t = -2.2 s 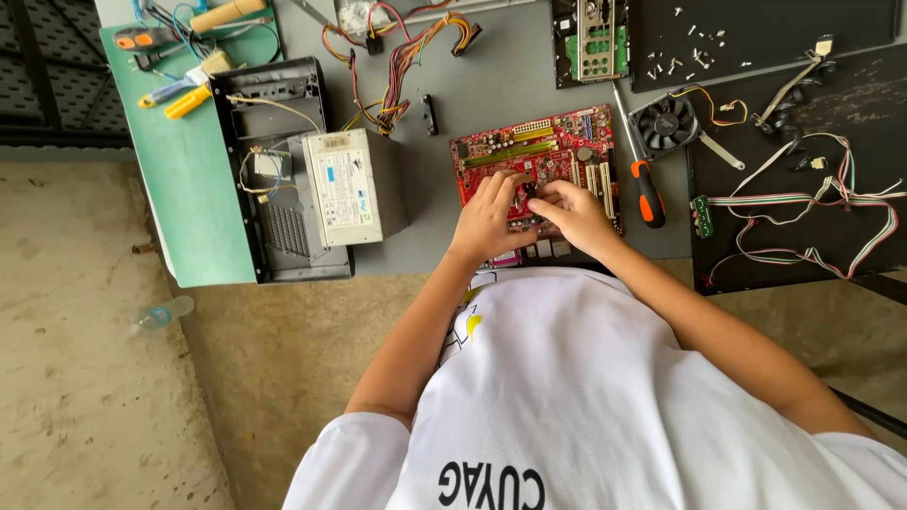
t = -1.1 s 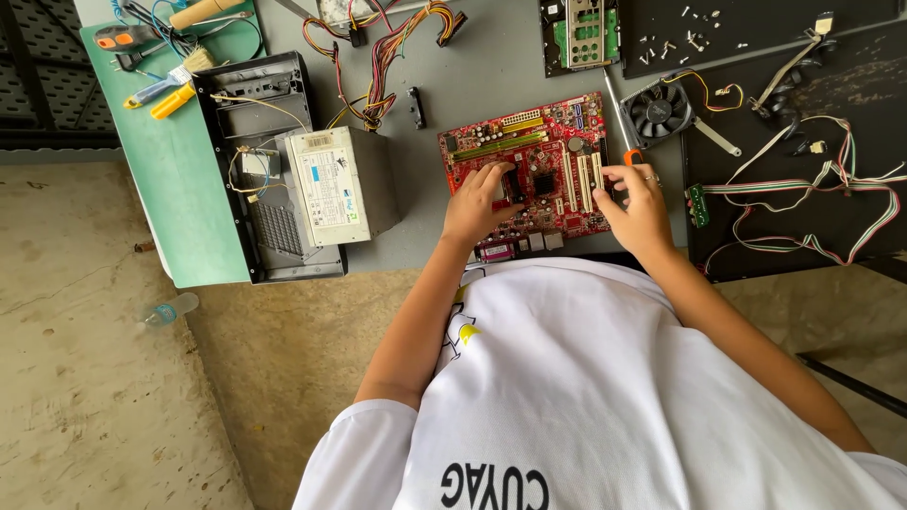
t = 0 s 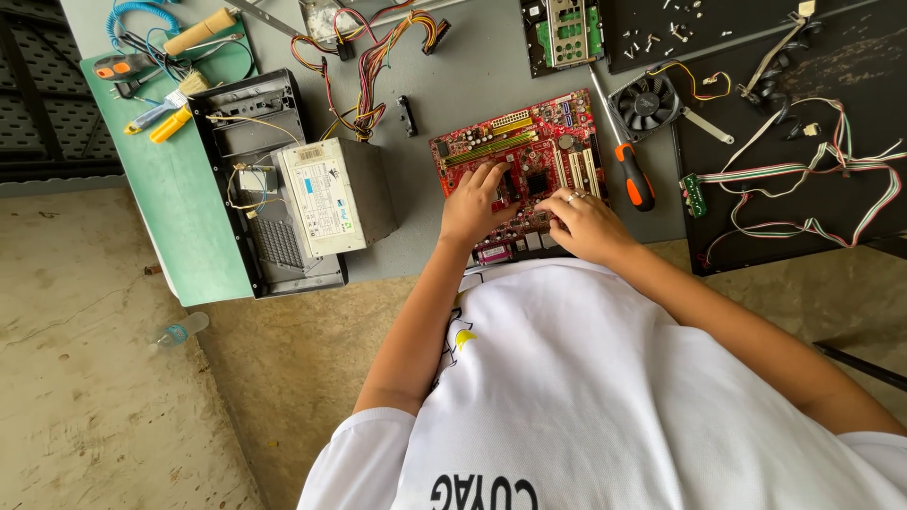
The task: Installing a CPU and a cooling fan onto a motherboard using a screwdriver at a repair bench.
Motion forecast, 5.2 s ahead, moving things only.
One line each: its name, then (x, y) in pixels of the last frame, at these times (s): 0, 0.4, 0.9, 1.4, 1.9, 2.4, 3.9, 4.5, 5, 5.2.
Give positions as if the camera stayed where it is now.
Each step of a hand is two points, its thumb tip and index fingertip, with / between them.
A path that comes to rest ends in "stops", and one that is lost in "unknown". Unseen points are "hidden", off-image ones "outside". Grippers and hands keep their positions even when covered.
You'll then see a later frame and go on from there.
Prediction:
orange and black screwdriver: (624, 152) (624, 152) (624, 152) (624, 152) (624, 152) (624, 152) (617, 171) (550, 163) (532, 164) (520, 160)
right hand: (553, 222)/(542, 208) (548, 203)/(525, 193) (546, 205)/(527, 198) (550, 199)/(538, 190) (575, 182)/(561, 170) (581, 179)/(566, 168) (643, 170)/(665, 160) (548, 155)/(570, 152) (534, 169)/(546, 151) (517, 150)/(542, 154)

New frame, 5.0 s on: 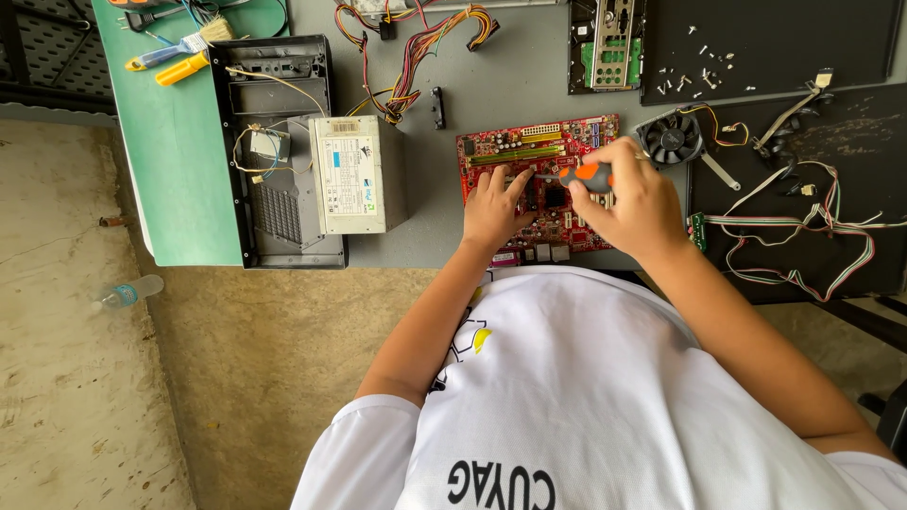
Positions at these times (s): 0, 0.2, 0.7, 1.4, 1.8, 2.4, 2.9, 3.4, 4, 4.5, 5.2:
orange and black screwdriver: (575, 176) (566, 170) (567, 160) (568, 151) (563, 149) (561, 158) (571, 158) (562, 173) (560, 174) (556, 178) (588, 212)
left hand: (533, 218)/(527, 173) (533, 216)/(524, 173) (575, 176)/(563, 143) (567, 175)/(563, 134) (562, 174)/(560, 114) (563, 179)/(558, 109) (564, 182)/(556, 123) (556, 184)/(549, 156) (499, 178)/(507, 158) (492, 167)/(497, 167) (507, 224)/(520, 209)
right hand: (581, 180)/(595, 164) (569, 159)/(591, 167) (573, 170)/(566, 135) (559, 165)/(570, 140) (562, 157)/(571, 150) (559, 165)/(569, 152) (556, 175)/(581, 147) (559, 187)/(556, 157) (573, 198)/(570, 165) (558, 188)/(569, 166) (599, 218)/(608, 196)

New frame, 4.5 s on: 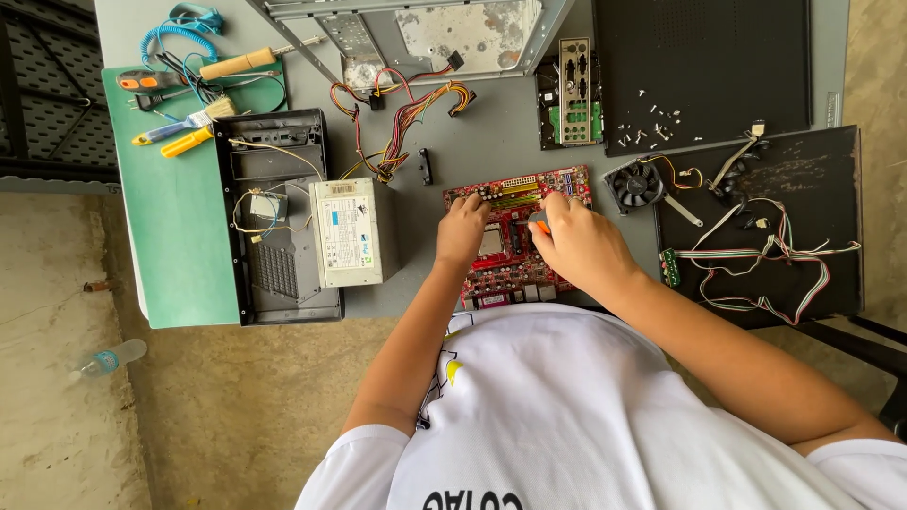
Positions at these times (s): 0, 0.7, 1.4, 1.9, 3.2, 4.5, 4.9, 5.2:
orange and black screwdriver: (539, 224) (570, 252) (566, 248) (563, 247) (568, 259) (565, 241) (556, 234) (560, 233)
left hand: (478, 216)/(483, 215) (497, 267)/(507, 253) (515, 269)/(513, 256) (517, 279)/(521, 260) (509, 257)/(516, 248) (568, 261)/(573, 215) (558, 253)/(567, 195) (555, 254)/(565, 197)
right hand: (541, 232)/(549, 212) (580, 257)/(586, 237) (576, 251)/(580, 233) (569, 249)/(580, 233) (582, 268)/(594, 248) (557, 241)/(597, 249) (561, 250)/(573, 226) (559, 253)/(570, 210)

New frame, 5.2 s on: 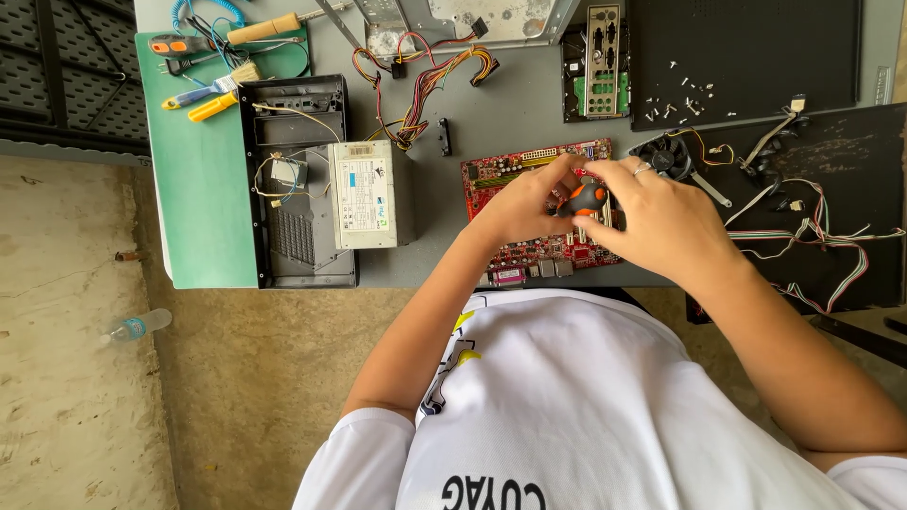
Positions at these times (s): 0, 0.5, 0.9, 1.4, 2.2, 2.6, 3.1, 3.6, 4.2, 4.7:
orange and black screwdriver: (581, 201) (575, 210) (581, 209) (568, 224) (558, 213) (559, 212) (718, 207) (678, 234) (644, 203) (662, 200)
black plastic cooler bracket: (445, 136) (445, 136) (445, 136) (445, 136) (445, 136) (445, 136) (445, 136) (451, 131) (501, 121) (559, 171)
left hand: (575, 225)/(588, 165) (583, 238)/(595, 169) (582, 234)/(593, 161) (533, 241)/(539, 164) (507, 233)/(504, 166) (508, 232)/(506, 166) (481, 176)/(473, 144) (455, 154)/(439, 142) (488, 149)/(489, 138) (528, 185)/(546, 183)
right hand: (580, 218)/(593, 175) (571, 218)/(604, 204) (583, 226)/(589, 185) (599, 225)/(588, 198) (574, 243)/(601, 218) (575, 225)/(599, 207) (717, 274)/(721, 234) (664, 282)/(666, 273) (643, 250)/(652, 223) (634, 238)/(642, 215)

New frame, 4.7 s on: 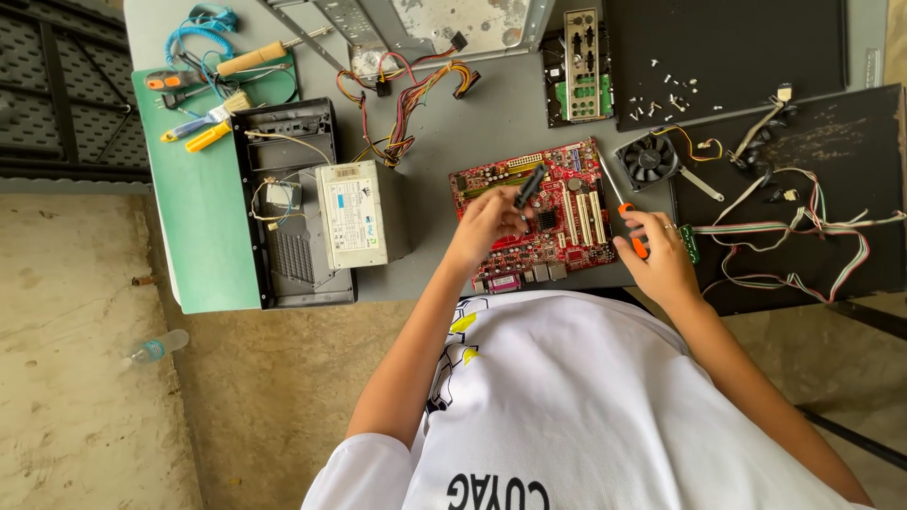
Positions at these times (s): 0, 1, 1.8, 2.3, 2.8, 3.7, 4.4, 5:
orange and black screwdriver: (626, 211) (674, 168) stops
black plastic cooler bracket: (530, 186) (565, 219) (518, 180) (585, 148) (609, 151) (594, 200) (552, 197) (527, 209)
small silver screw: hidden hidden hidden (651, 97) (626, 136) hidden hidden hidden
left hand: (508, 197)/(526, 193) (555, 230)/(550, 219) (516, 197)/(503, 192) (591, 173)/(594, 159) (609, 180)/(597, 171) (591, 216)/(584, 216) (540, 214)/(552, 195) (515, 222)/(529, 208)
right hand: (619, 241)/(626, 218) (628, 167)/(629, 162) (671, 114)/(674, 113) (653, 105)/(658, 88) (631, 143)/(631, 132) (604, 206)/(604, 202) (658, 112)/(648, 104) (665, 114)/(666, 105)

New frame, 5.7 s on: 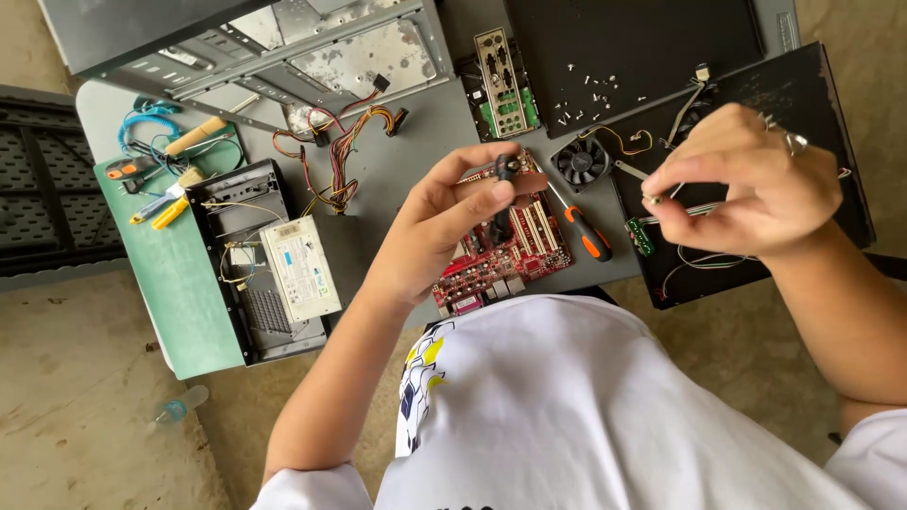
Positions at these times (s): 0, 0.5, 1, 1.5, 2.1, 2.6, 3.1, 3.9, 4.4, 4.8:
black plastic cooler bracket: (506, 177) (568, 264) (558, 238) (525, 244) (485, 266) (468, 292) (434, 270) (427, 256) stops
small silver screw: (513, 166) (586, 238) (557, 205) (521, 218) hidden hidden hidden hidden hidden hidden
small silver screw: (652, 200) (615, 243) (592, 268) (540, 263) hidden hidden hidden hidden hidden hidden
left hand: (503, 192)/(516, 153) (567, 271)/(594, 216) (554, 232)/(560, 188) (523, 234)/(518, 205) (476, 266)/(474, 250) (473, 301)/(469, 286) (443, 274)/(444, 274) (422, 280)/(417, 263) (427, 281)/(421, 267) (422, 276)/(427, 267)
right hand: (645, 189)/(653, 173) (623, 243)/(633, 239) (592, 269)/(604, 266) (551, 273)/(544, 266) (522, 288)/(518, 254) (481, 292)/(473, 289) (444, 293)/(417, 255) (431, 273)/(418, 241) (432, 275)/(419, 244) (432, 277)/(421, 248)

